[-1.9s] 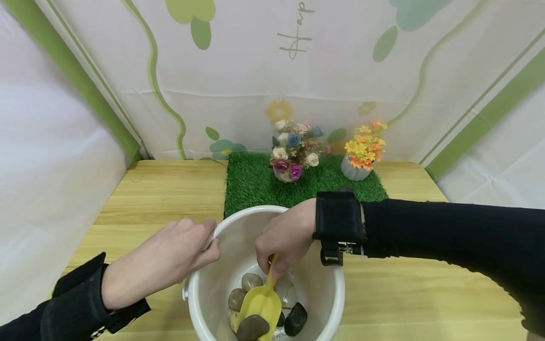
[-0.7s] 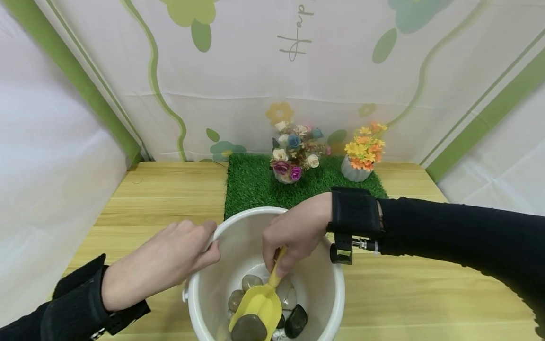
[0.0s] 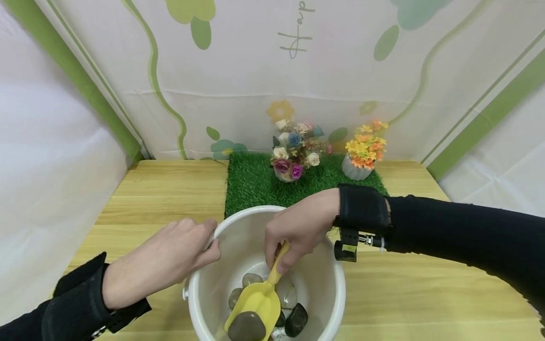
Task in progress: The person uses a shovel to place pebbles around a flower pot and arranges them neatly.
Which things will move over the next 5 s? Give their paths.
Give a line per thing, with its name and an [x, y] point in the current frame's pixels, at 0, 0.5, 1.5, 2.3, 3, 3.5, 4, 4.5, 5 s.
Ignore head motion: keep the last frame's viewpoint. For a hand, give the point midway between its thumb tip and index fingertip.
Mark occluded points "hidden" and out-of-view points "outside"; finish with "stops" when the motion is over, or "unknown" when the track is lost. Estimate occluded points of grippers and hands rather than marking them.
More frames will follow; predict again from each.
yellow plastic shovel: [262, 296] [262, 292] [290, 245] [348, 198] [381, 189] [388, 192] [387, 195] stops
flat gray-brown pebble: [246, 327] [242, 325] [260, 264] [319, 200] [359, 184] [368, 187] [369, 192] stops
right hand: [280, 278] [282, 273] [321, 226] [386, 192] [418, 189] [422, 195] stops

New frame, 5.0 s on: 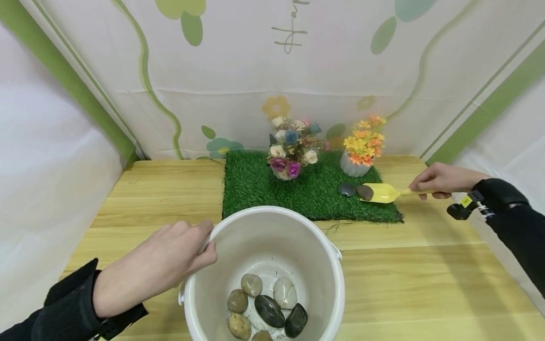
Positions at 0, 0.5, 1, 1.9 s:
yellow plastic shovel: [387, 193] [391, 192] [402, 191] [386, 142]
right hand: [418, 192] [422, 191] [433, 188] [430, 141]

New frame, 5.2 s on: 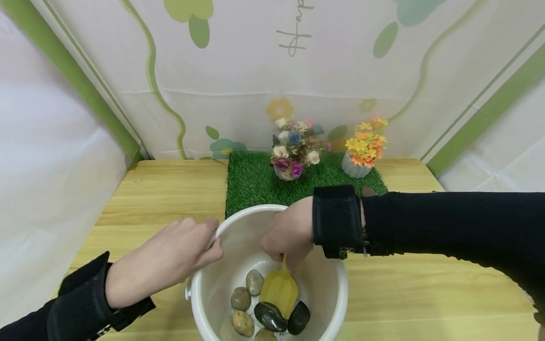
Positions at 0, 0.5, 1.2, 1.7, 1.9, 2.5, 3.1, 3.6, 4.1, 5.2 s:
yellow plastic shovel: [281, 284] [277, 290] [272, 302] [267, 303] [266, 302] [268, 299] [267, 299] [267, 298] [267, 296] [265, 294]
dark green oval pebble: [270, 316] [268, 325] [255, 335] [251, 336] [250, 335] [248, 335] [247, 335] [244, 334] [242, 332] [236, 326]
right hand: [291, 257] [289, 272] [290, 281] [283, 280] [283, 279] [284, 276] [284, 274] [283, 273] [287, 268] [289, 269]

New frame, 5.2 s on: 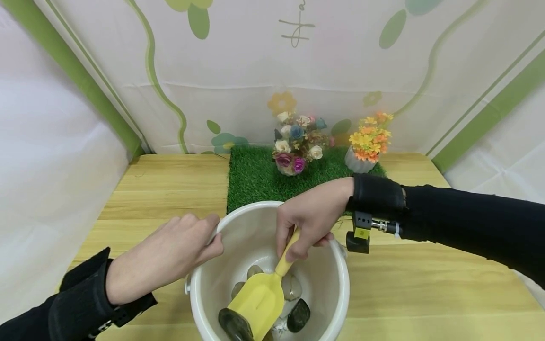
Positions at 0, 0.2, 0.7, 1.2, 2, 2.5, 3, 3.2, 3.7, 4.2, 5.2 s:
yellow plastic shovel: [266, 292] [265, 292] [264, 294] [265, 288] [262, 291] [265, 287] [264, 286] [266, 283] [259, 284] [259, 278] [287, 244]
dark green oval pebble: [235, 325] [235, 325] [236, 324] [230, 320] [230, 319] [228, 317] [227, 306] [227, 304] [226, 303] [223, 295] [247, 253]
right hand: [290, 267] [290, 268] [292, 273] [290, 265] [289, 269] [296, 264] [295, 264] [298, 262] [287, 265] [288, 261] [325, 225]

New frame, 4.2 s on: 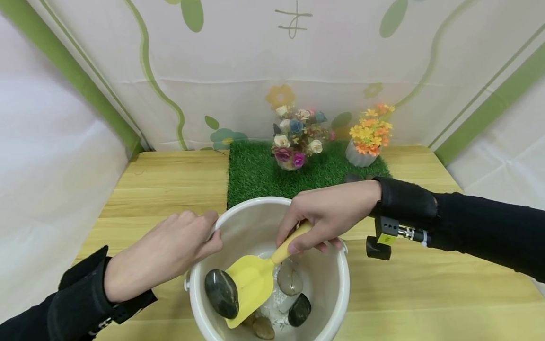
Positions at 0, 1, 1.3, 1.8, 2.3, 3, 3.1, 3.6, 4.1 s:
yellow plastic shovel: [257, 276] [286, 241] [303, 225] [332, 190] [358, 178] [367, 180] [368, 179] [364, 181] [362, 183]
dark green oval pebble: [221, 293] [246, 250] [263, 229] [297, 187] [329, 170] [345, 171] [346, 170] [343, 174] [342, 178]
right hand: [287, 258] [323, 221] [346, 209] [379, 182] [400, 174] [402, 180] [401, 180] [395, 180] [392, 182]

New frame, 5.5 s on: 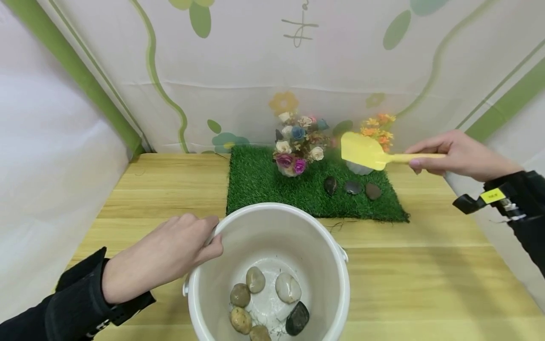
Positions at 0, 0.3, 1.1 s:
yellow plastic shovel: [375, 154] [361, 142] [285, 209]
right hand: [414, 162] [406, 148] [329, 192]

